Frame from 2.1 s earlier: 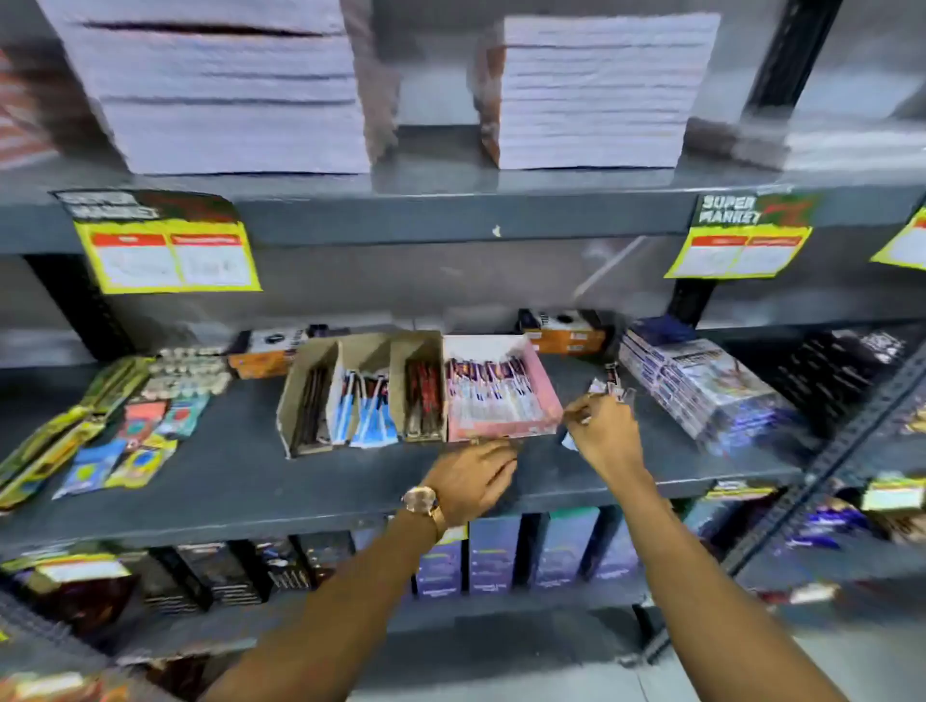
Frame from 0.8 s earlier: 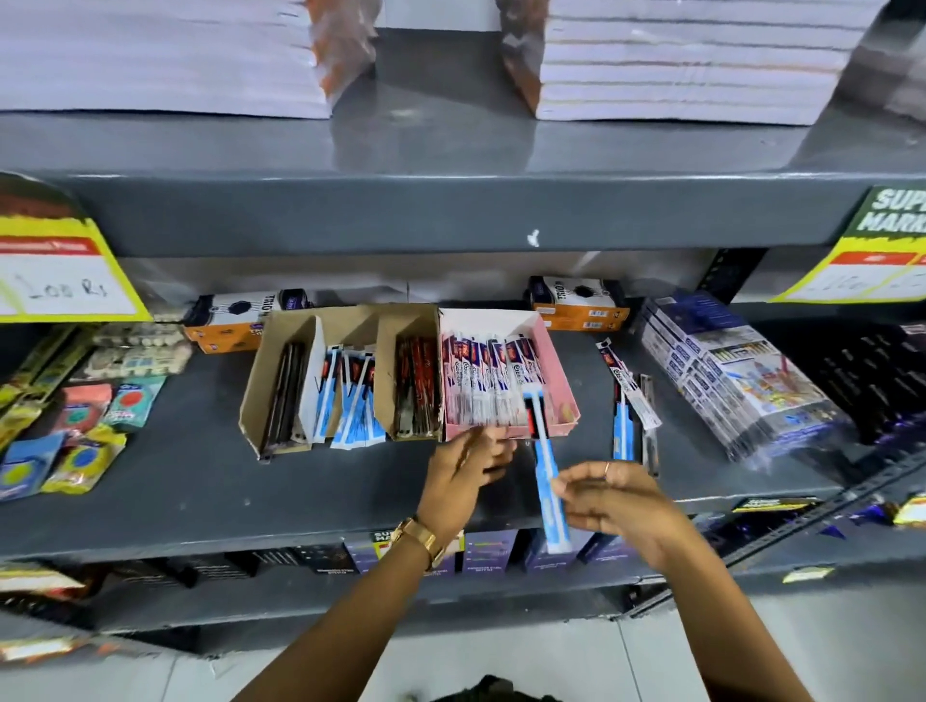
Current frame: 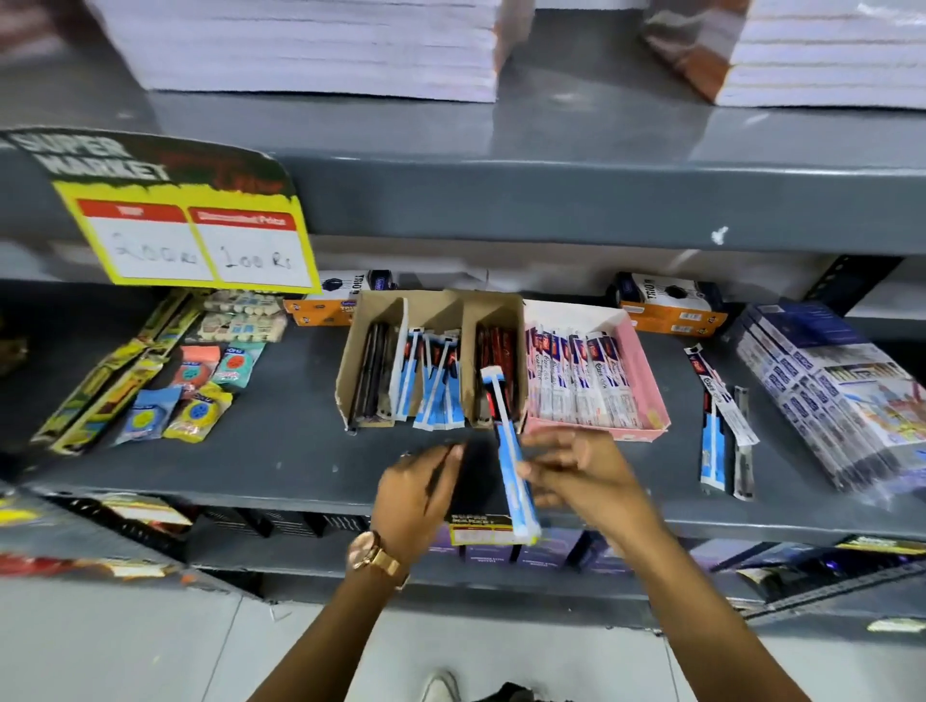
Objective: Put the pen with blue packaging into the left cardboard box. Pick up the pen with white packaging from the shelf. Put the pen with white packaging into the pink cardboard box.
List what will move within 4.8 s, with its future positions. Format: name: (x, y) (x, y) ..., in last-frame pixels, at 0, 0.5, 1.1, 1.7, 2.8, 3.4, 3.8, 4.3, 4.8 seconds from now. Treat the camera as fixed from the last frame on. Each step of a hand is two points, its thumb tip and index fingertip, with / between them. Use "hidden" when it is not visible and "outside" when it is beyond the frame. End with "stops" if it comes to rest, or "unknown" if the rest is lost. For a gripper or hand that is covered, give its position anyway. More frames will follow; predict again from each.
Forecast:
pen in blue packaging: (509, 456) (426, 401) (445, 392) hidden hidden hidden hidden hidden hidden
pen in white packaging: (722, 395) (722, 395) (722, 395) (722, 392) (608, 467) (625, 450) (613, 375) hidden hidden
pen in blue packaging: (712, 440) (712, 440) (712, 440) (712, 440) (712, 440) (712, 440) (712, 440) (702, 431) (693, 422)
left hand: (457, 451)/(462, 455) (402, 473)/(405, 450) (421, 477)/(427, 453) (609, 493)/(613, 456) (565, 393)/(589, 405) (586, 378)/(603, 394) (565, 478)/(575, 463) (574, 483)/(582, 460) (577, 477)/(582, 462)
right hand: (519, 479)/(517, 454) (430, 368)/(422, 355) (437, 355)/(444, 351) (740, 412)/(751, 417) (613, 506)/(627, 487) (641, 508)/(642, 481) (606, 397)/(604, 382) (656, 375)/(660, 368) (698, 450)/(698, 446)

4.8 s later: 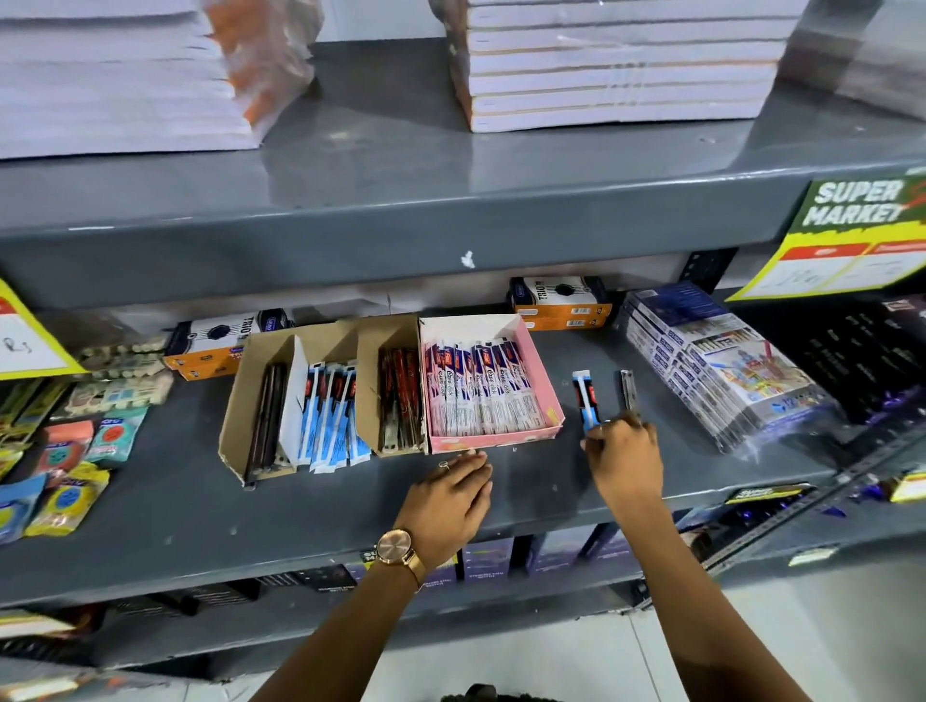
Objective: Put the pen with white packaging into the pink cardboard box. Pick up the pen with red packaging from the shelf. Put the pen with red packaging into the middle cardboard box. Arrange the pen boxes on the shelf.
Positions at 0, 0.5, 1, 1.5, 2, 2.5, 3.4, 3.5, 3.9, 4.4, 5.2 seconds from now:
pen in blue packaging: (589, 411) (585, 421) (506, 514) (437, 552) (315, 415) (318, 421) hidden hidden hidden hidden hidden
pen in red packaging: (631, 400) (631, 400) (631, 400) (631, 400) (631, 400) (631, 400) (633, 421) (637, 421) (593, 442) (529, 540) (435, 443)
left hand: (485, 488)/(488, 472) (488, 483)/(490, 463) (457, 434)/(493, 463) (389, 460)/(429, 475) (309, 530)/(316, 505) (306, 523)/(318, 499) (523, 504)/(529, 474) (525, 508)/(531, 481) (546, 457)/(556, 447) (515, 465)/(526, 465) (359, 527)/(369, 513)
right hand: (593, 439)/(595, 434) (589, 441)/(603, 432) (514, 543)/(516, 524) (442, 583)/(444, 570) (328, 423)/(325, 401) (324, 411)/(322, 393) (625, 435)/(658, 429) (637, 432)/(664, 424) (602, 464)/(596, 457) (537, 560)/(531, 556) (380, 377)/(370, 371)

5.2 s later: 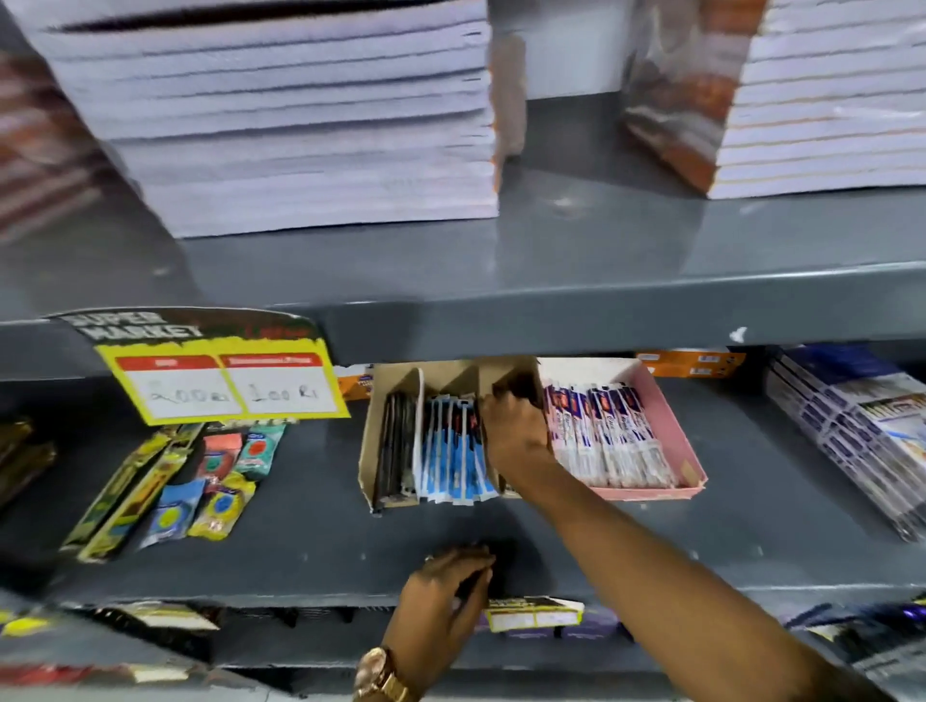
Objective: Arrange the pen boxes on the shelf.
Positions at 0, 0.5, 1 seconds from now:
pen in red packaging: (569, 493) (517, 438) (517, 438)
left hand: (491, 573)/(499, 558) (486, 539)/(485, 509) (473, 539)/(472, 506)
right hand: (507, 417)/(494, 410) (520, 516)/(510, 497) (523, 516)/(503, 485)

